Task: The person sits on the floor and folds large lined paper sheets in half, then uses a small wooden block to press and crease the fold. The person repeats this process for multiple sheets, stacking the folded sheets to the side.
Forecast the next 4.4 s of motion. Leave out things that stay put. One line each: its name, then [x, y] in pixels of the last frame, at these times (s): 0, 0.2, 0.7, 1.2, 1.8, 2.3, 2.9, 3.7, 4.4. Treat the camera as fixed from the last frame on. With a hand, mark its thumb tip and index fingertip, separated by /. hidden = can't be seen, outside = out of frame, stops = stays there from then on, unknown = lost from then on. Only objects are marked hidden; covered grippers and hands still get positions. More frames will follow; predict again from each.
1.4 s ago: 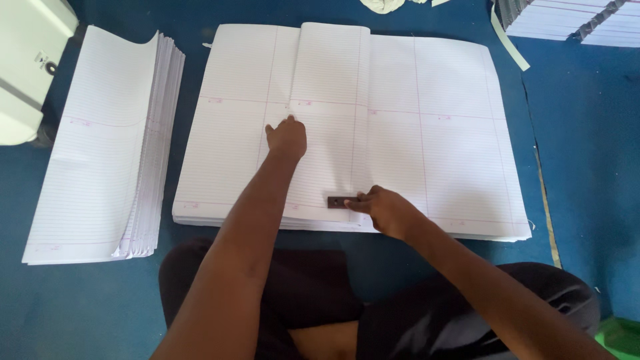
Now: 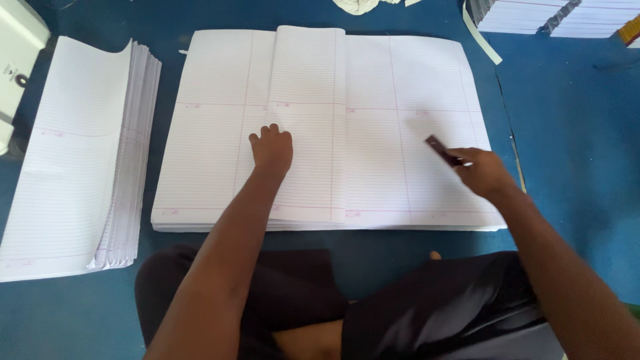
small dark wooden block: [444, 152] [484, 153] [513, 188] stops
bunch of lined paper sheets: [307, 122] [306, 123] [305, 123] [302, 122] [306, 117] [319, 119] [300, 123] [298, 120] [177, 113]
left hand: [282, 147]/[282, 147] [291, 149]/[291, 148] [353, 155]/[335, 135] [347, 145]/[341, 129] [326, 119]/[325, 89] [313, 79]/[303, 45] [267, 118]/[252, 112] [270, 126]/[266, 120] [138, 94]/[135, 85]
right hand: [456, 170]/[448, 152] [491, 171]/[488, 154] [510, 192]/[516, 175] [510, 193]/[525, 178] [477, 151]/[490, 130] [361, 122]/[362, 132] [332, 137]/[338, 146] [325, 136]/[335, 132] [202, 123]/[218, 117]

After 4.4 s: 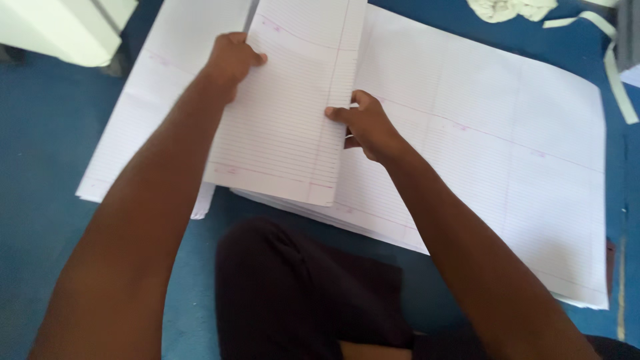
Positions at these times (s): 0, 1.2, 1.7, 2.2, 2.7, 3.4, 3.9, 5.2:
bunch of lined paper sheets: [295, 85] [183, 107] [188, 107] [192, 106] [188, 102] [171, 98] stops
left hand: [265, 55]/[261, 43] [137, 62]/[114, 48] [162, 86]/[110, 64] [163, 109]/[115, 88] [142, 103]/[116, 78] [214, 78]/[214, 53] [338, 156]/[340, 145] [438, 222]/[426, 183]
right hand: [329, 107]/[337, 103] [180, 112]/[203, 103] [176, 134]/[219, 105] [179, 143]/[226, 108] [170, 158]/[217, 115] [254, 118]/[270, 79] [384, 166]/[389, 160] [592, 275]/[609, 264]

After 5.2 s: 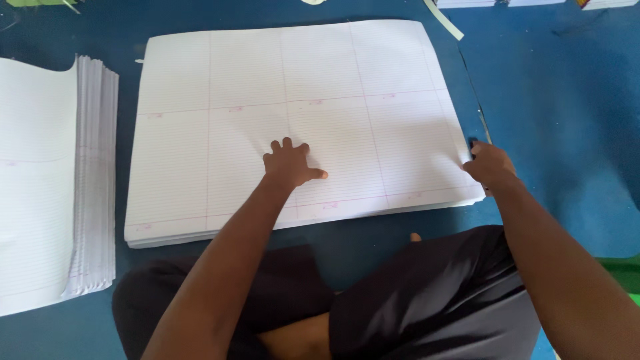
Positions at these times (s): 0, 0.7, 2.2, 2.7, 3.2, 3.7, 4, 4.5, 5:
left hand: [323, 180]/[304, 152] [351, 169]/[356, 158] [381, 173]/[380, 168] [454, 168]/[434, 151] [439, 123]/[434, 133] [427, 109]/[426, 119] [424, 98]/[421, 108] [443, 84]/[424, 93] [450, 91]/[422, 91]
right hand: [458, 165]/[470, 150] [458, 167]/[473, 164] [472, 160]/[476, 164] [484, 188]/[487, 204] [465, 178]/[480, 190] [476, 198]/[488, 200] stops

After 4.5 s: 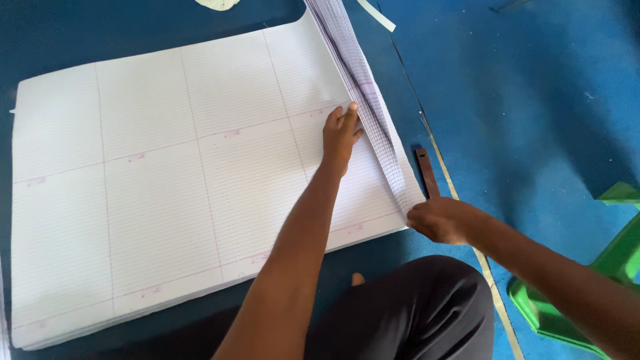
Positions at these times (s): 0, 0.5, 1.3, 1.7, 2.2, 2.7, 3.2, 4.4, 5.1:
left hand: [354, 105]/[343, 109] [365, 110]/[341, 108] [368, 133]/[355, 97] [374, 117]/[364, 110] [372, 119]/[369, 111] [361, 126]/[343, 96] [373, 116]/[367, 113] [361, 122]/[364, 128] [356, 113]/[357, 114]
right hand: [409, 228]/[420, 228] [408, 227]/[422, 228] [409, 226]/[422, 226] [409, 226]/[422, 226] [409, 226]/[423, 228] [409, 226]/[421, 227] [409, 225]/[421, 226] [398, 190]/[427, 182] [354, 165]/[381, 138]

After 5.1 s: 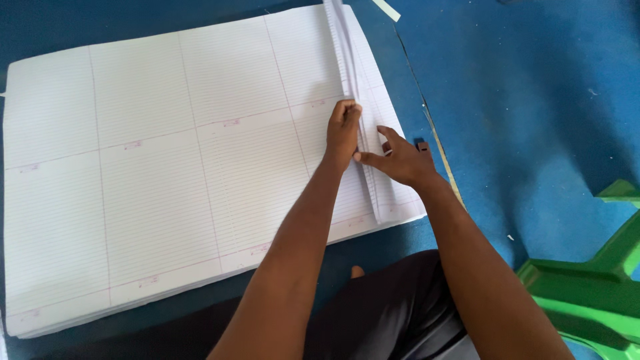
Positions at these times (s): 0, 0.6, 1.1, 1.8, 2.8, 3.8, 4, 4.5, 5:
bunch of lined paper sheets: [200, 150] [201, 151] [199, 154] [193, 159] [170, 169] [178, 152] [178, 147] [183, 143] [227, 134]
left hand: [358, 106]/[359, 106] [344, 103]/[336, 95] [372, 184]/[388, 189] [248, 245]/[263, 238] outside outside outside outside [45, 180]/[48, 183]
right hand: [354, 159]/[383, 132] [407, 158]/[408, 155] [409, 162]/[409, 156] [414, 165]/[421, 152] [398, 166]/[406, 156] [405, 127]/[394, 108] [395, 116]/[396, 104] [380, 102]/[389, 114] [389, 87]/[398, 104]

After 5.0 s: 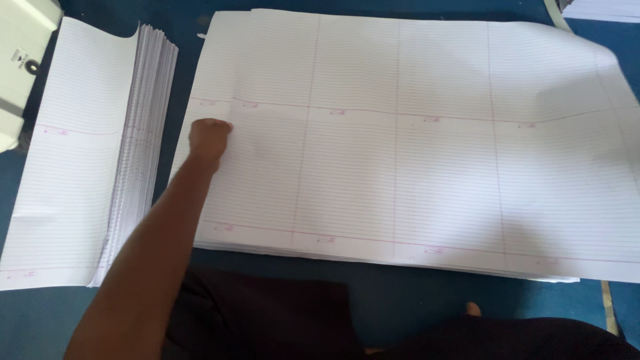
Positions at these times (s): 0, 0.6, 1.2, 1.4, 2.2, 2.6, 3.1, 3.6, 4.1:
bunch of lined paper sheets: [397, 135] [446, 141] [416, 133] [401, 134] [370, 135] [367, 133] [366, 125] [360, 125] [356, 126]
left hand: [231, 125]/[229, 128] [278, 127]/[278, 130] [276, 128]/[269, 128] [276, 129]/[273, 120] [301, 130]/[284, 123] [290, 128]/[285, 124] [280, 115]/[276, 113] [278, 115]/[275, 115] [276, 123]/[261, 115]
right hand: [587, 140]/[587, 160] [609, 91]/[604, 120] [440, 117]/[446, 129] [392, 130]/[399, 140] [297, 138]/[301, 143] [292, 135]/[304, 144] [431, 118]/[446, 98] [444, 127]/[466, 112] [446, 128]/[460, 107]

